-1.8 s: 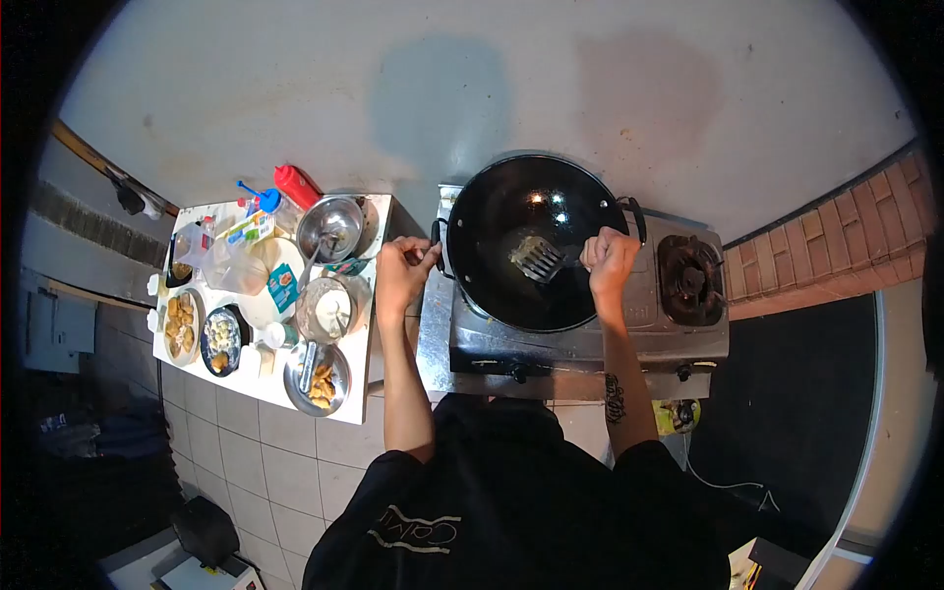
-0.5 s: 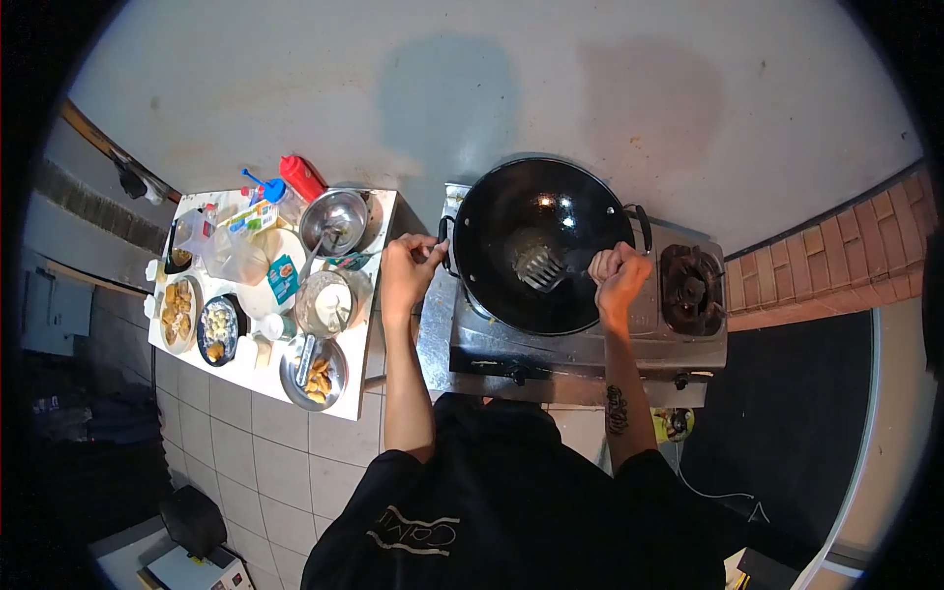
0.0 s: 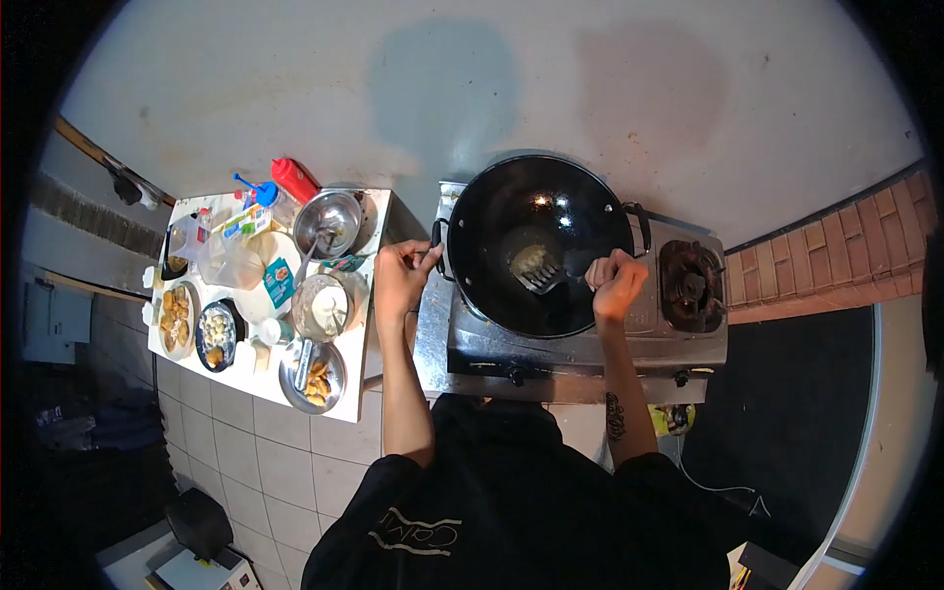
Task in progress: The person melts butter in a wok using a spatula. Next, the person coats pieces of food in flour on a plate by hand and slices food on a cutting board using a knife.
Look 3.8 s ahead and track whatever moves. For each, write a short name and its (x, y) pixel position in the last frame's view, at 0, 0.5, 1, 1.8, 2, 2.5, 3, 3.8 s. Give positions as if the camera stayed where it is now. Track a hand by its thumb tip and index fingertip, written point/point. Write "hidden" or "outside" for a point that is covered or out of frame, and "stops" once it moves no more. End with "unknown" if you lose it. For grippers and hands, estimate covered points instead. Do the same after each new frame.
black slotted spatula: (553, 274) (554, 273) (557, 279) (554, 282) (561, 284) (570, 291) (558, 279) (546, 269)
right hand: (620, 251)/(612, 281) (634, 241)/(624, 272) (634, 241)/(620, 274) (602, 242)/(601, 273) (628, 250)/(625, 281) (622, 245)/(621, 277) (614, 244)/(613, 271) (606, 229)/(604, 264)

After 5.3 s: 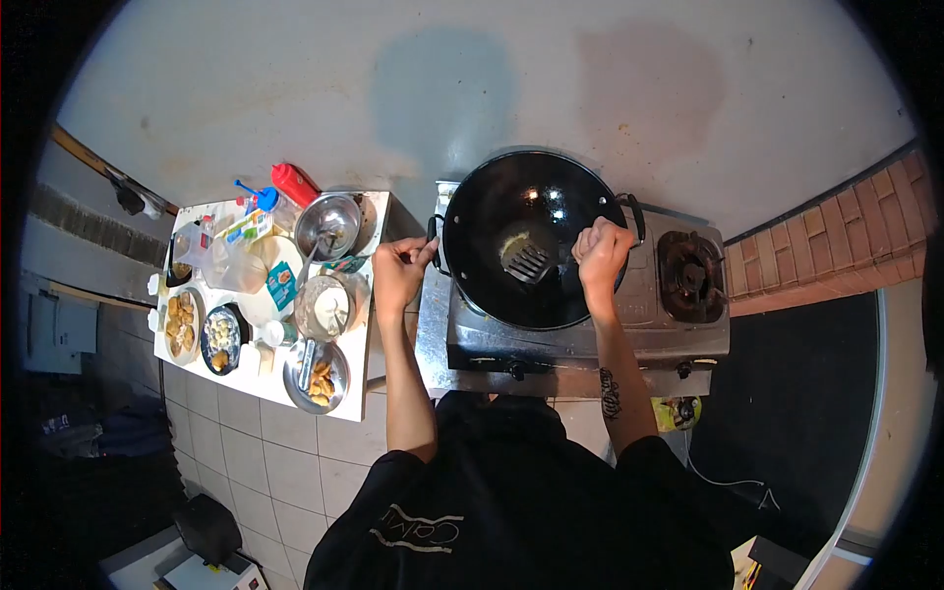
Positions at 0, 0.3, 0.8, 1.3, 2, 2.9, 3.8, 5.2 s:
black slotted spatula: (541, 265) (543, 266) (542, 259) (570, 268) (551, 251) (549, 253) (546, 251) (553, 263)
right hand: (600, 220)/(600, 250) (602, 227)/(600, 255) (590, 223)/(591, 255) (624, 213)/(623, 247) (590, 200)/(591, 232) (596, 202)/(598, 232) (589, 185)/(584, 216) (570, 185)/(574, 208)

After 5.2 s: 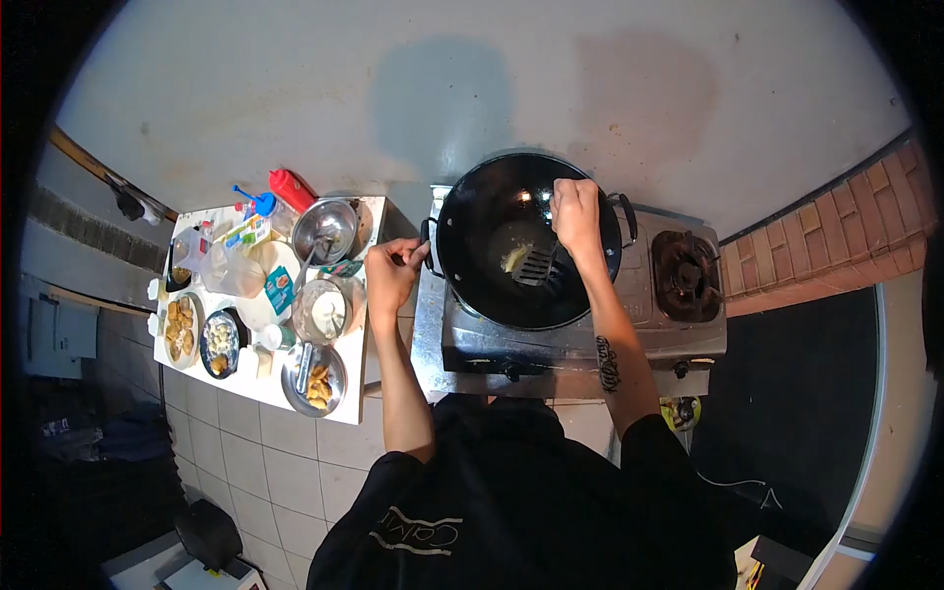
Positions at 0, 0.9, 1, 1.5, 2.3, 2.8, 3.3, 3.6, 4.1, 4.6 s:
black slotted spatula: (544, 263) (549, 261) (554, 256) (554, 270) (541, 260) (539, 258) (540, 258) (566, 250) (547, 262) (527, 256)
pat of yellow butter: (513, 260) (511, 261) (508, 261) (513, 262) (511, 256) (511, 250) (508, 255) (509, 258) (506, 256) (490, 252)
right hand: (559, 185)/(564, 208) (561, 189)/(565, 215) (579, 181)/(580, 215) (576, 195)/(581, 233) (563, 189)/(565, 212) (555, 184)/(560, 207) (583, 195)/(586, 229) (613, 186)/(612, 223) (576, 199)/(576, 234) (560, 193)/(560, 228)

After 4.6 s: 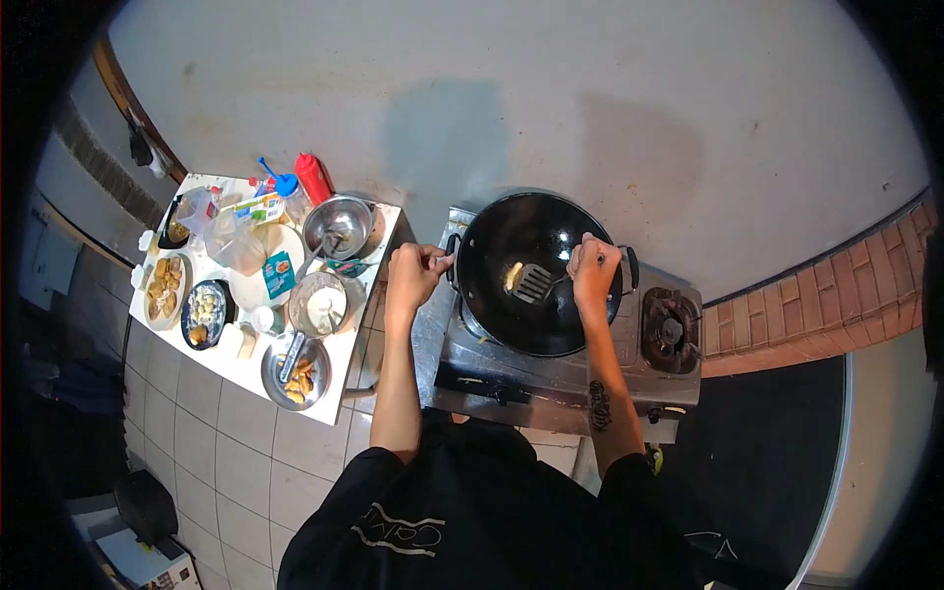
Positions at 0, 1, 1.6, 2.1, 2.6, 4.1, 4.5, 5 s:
right hand: (584, 235)/(579, 265) (570, 227)/(565, 257) (587, 237)/(585, 266) (597, 237)/(594, 263) (581, 238)/(581, 264) (572, 236)/(576, 264) (585, 228)/(587, 256) (564, 226)/(574, 246)

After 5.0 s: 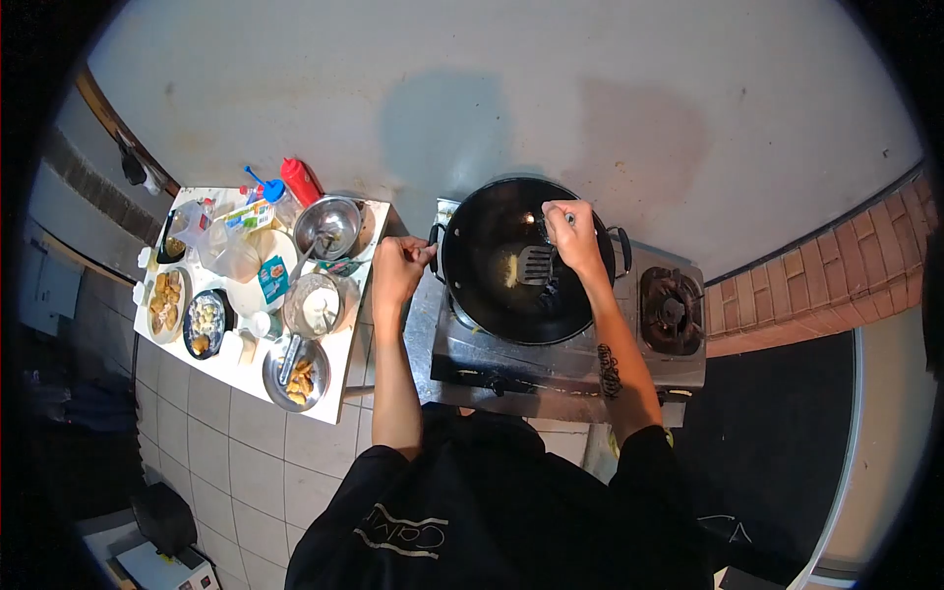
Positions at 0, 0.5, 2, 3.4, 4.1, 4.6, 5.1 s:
black slotted spatula: (544, 261) (536, 261) (608, 240) (552, 260) (554, 271) (565, 283) (558, 276)
pat of yellow butter: (512, 271) (516, 269) (572, 229) (523, 257) (517, 259) (534, 270) (522, 263)
right hand: (545, 209)/(557, 228) (529, 208)/(546, 226) (622, 225)/(624, 252) (574, 220)/(573, 241) (581, 229)/(581, 253) (598, 233)/(596, 262) (586, 227)/(584, 254)

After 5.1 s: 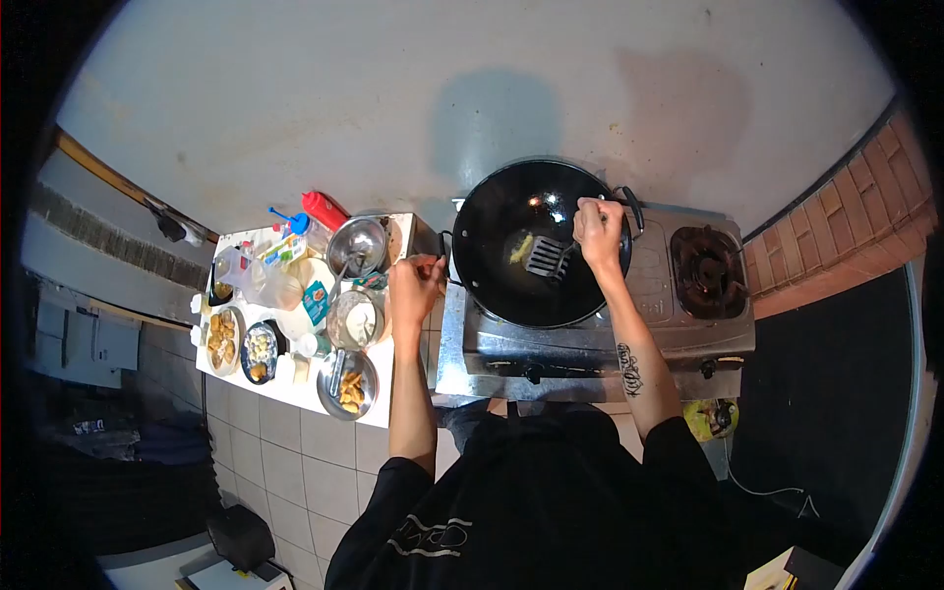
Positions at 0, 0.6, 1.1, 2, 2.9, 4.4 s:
black slotted spatula: (561, 255) (554, 251) (570, 270) (572, 264) (552, 257) (542, 250)
pat of yellow butter: (521, 249) (523, 250) (536, 266) (539, 262) (526, 256) (521, 254)
right hand: (579, 200)/(583, 228) (561, 195)/(557, 200) (585, 213)/(585, 236) (590, 210)/(595, 240) (567, 206)/(572, 235) (530, 194)/(544, 212)

